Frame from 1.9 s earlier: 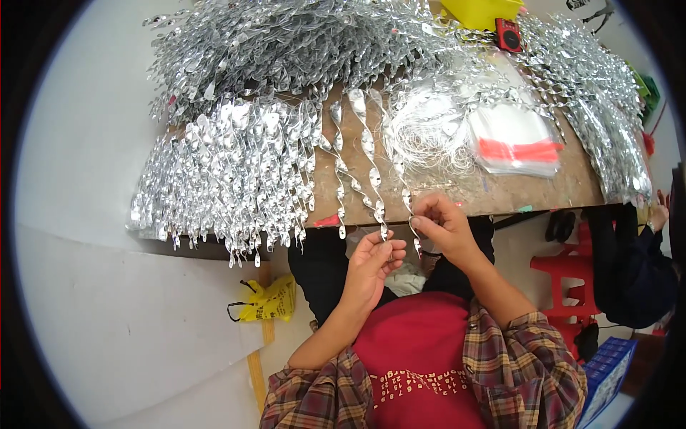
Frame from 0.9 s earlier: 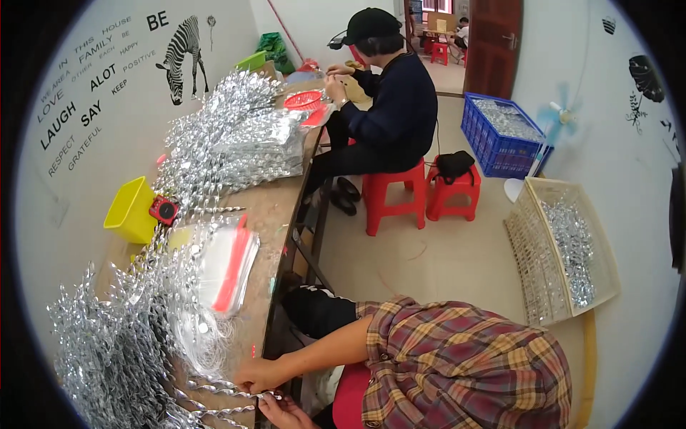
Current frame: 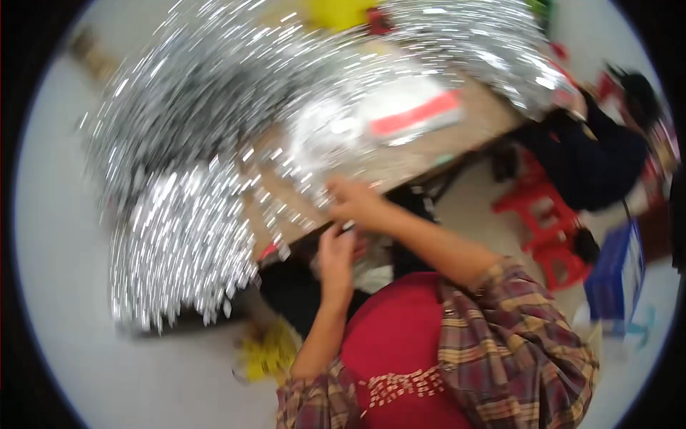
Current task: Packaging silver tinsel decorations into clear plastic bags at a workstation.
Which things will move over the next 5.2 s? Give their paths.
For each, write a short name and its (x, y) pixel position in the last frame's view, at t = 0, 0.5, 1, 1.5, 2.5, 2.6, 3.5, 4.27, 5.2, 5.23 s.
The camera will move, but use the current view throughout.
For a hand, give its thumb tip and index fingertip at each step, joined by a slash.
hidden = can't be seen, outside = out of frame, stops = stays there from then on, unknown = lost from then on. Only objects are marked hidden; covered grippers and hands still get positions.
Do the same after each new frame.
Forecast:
small bunch of silver spiral tinsel strands: (305, 193) (275, 182) (278, 180) (280, 180) (279, 184) (289, 188) (267, 164) (297, 181) (300, 189) (300, 189)
silver spiral tinsel strand: (266, 209) (266, 209) (230, 199) (234, 204) (234, 209) (234, 209) (234, 209) (230, 203) hidden hidden
left hand: (348, 232)/(347, 221) (294, 273)/(284, 269) (246, 228)/(237, 218) (229, 229)/(223, 220) (217, 233)/(202, 217) (219, 232)/(206, 216) (204, 253)/(194, 237) (253, 228)/(240, 215) (315, 216)/(310, 210) (315, 216)/(309, 210)
right hand: (329, 206)/(328, 190) (296, 211)/(298, 202) (283, 223)/(273, 206) (306, 210)/(294, 198) (321, 206)/(307, 195) (319, 214)/(305, 204) (314, 191)/(306, 183) (351, 210)/(344, 206) (336, 189)/(329, 183) (336, 188)/(329, 182)

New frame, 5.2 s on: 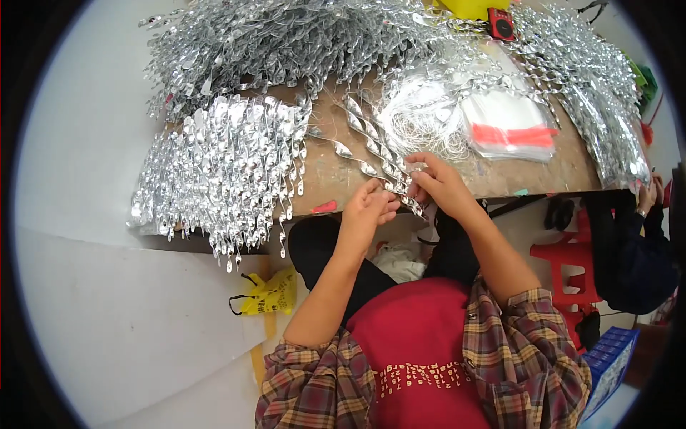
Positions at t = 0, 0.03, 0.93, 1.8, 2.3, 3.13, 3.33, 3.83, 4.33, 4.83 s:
small bunch of silver spiral tinsel strands: (379, 159) (380, 159) (346, 164) (371, 191) (386, 188) (371, 155) stops
loose bunch of silver spiral tinsel strands: hidden hidden (290, 181) (290, 181) (290, 181) (294, 164) (296, 167) (299, 171) (306, 175) (306, 173)
left hand: (384, 191)/(379, 181) (384, 191)/(378, 181) (353, 187)/(361, 181) (385, 208)/(397, 209) (412, 216)/(416, 214) (296, 251)/(285, 240) (296, 246)/(292, 235) (293, 224)/(291, 215) (279, 268)/(273, 263) (270, 245)/(276, 240)
right hand: (415, 174)/(409, 165) (415, 173)/(410, 163) (429, 165)/(422, 159) (422, 219)/(411, 208) (407, 298)/(394, 286) (303, 107)/(293, 100) (304, 116)/(305, 114) (321, 125)/(309, 114) (334, 166)/(320, 166) (326, 198)/(312, 196)

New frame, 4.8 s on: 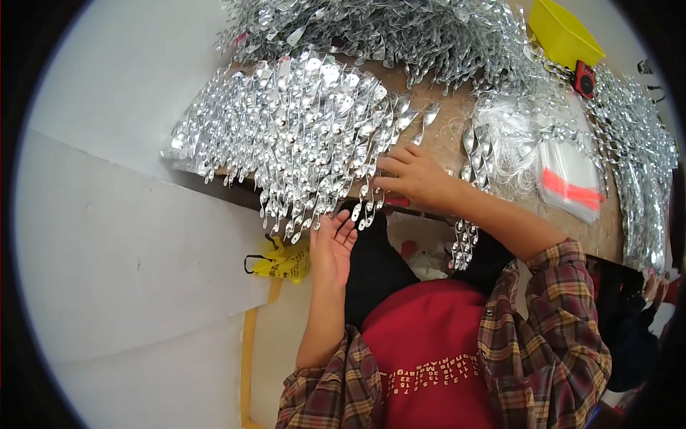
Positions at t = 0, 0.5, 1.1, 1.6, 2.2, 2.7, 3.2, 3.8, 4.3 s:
loose bunch of silver spiral tinsel strands: (391, 161) (424, 163) (426, 169) (444, 157) (420, 180) (418, 179) (432, 183) (407, 187) (400, 189)
left hand: (325, 219)/(331, 215) (349, 219)/(359, 214) (351, 221)/(356, 213) (337, 220)/(342, 210) (367, 223)/(370, 207) (306, 231)/(312, 224) (332, 231)/(332, 226) (345, 241)/(346, 233) (360, 175)/(366, 160)
right hand: (399, 190)/(387, 185) (441, 197)/(434, 195) (418, 183)/(410, 179) (392, 187)/(380, 182) (417, 188)/(404, 180) (414, 192)/(406, 188) (435, 192)/(412, 187) (410, 198)/(376, 184) (418, 190)/(392, 183)

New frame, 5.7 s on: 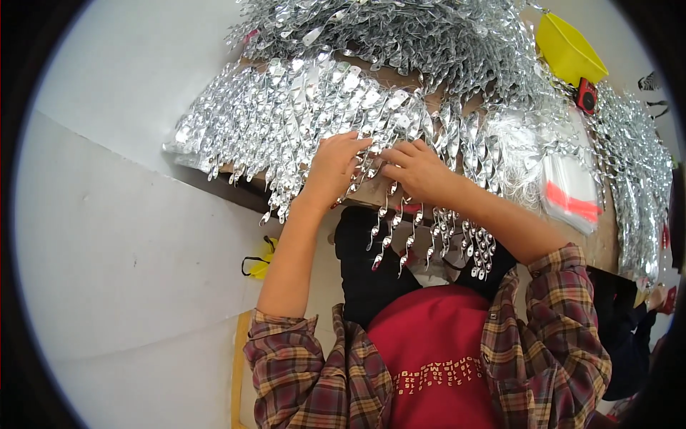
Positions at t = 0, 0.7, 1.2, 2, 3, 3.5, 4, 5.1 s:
loose bunch of silver spiral tinsel strands: (413, 193) (429, 194) (420, 191) (417, 193) (419, 192) (421, 192) stops
left hand: (354, 161)/(368, 141) (354, 157)/(365, 140) (354, 158)/(364, 140) (351, 158)/(363, 140) (360, 159)/(370, 147) (382, 196)/(375, 187) (361, 184)/(363, 175) (337, 171)/(346, 156)
right hand: (401, 180)/(387, 171) (395, 162)/(379, 156) (411, 168)/(401, 163) (391, 159)/(378, 154) (401, 161)/(388, 158) (401, 160)/(390, 156) (403, 160)/(393, 159) (410, 164)/(399, 162)

